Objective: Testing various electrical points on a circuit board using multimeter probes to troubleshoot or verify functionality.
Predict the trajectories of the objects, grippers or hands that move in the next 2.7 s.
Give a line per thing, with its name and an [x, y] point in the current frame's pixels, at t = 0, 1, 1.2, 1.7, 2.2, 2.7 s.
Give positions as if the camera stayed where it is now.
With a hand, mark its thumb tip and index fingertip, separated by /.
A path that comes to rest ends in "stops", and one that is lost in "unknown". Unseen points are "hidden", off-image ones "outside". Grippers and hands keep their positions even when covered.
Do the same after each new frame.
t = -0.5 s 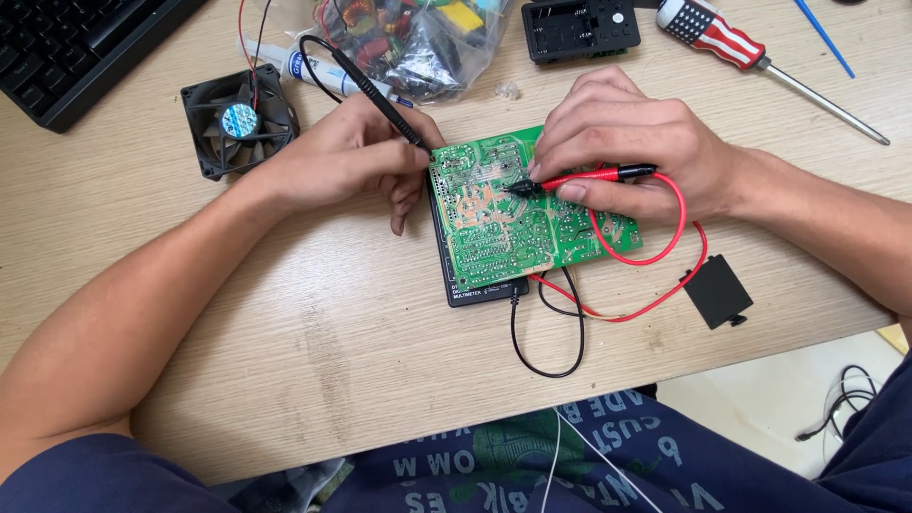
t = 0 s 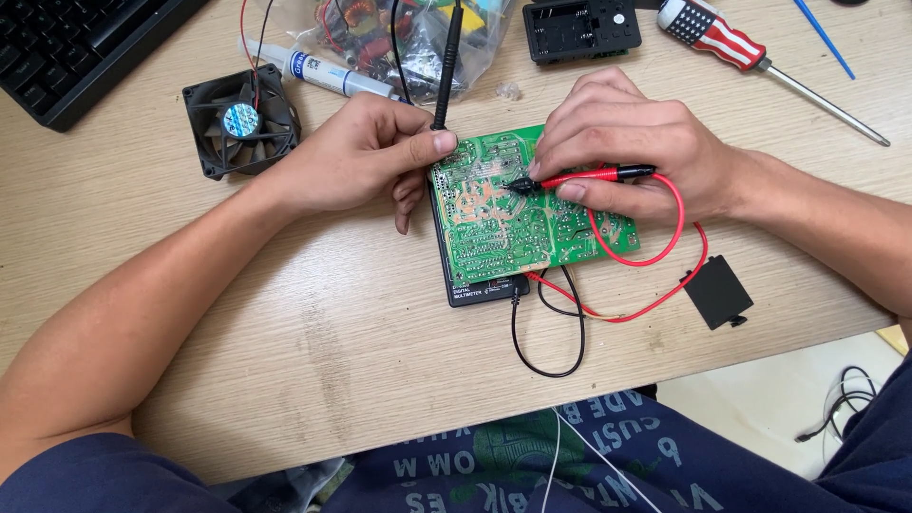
red multimeter probe: [581, 175] [586, 166] [586, 166] [596, 152] [600, 150] [604, 151]
left hand: [454, 146]/[412, 181] [450, 124]/[409, 185] stops
right hand: [557, 194]/[537, 177] [561, 180]/[544, 168] [558, 179]/[542, 167] [565, 159]/[551, 150] [570, 157]/[557, 150] [573, 155]/[561, 152]

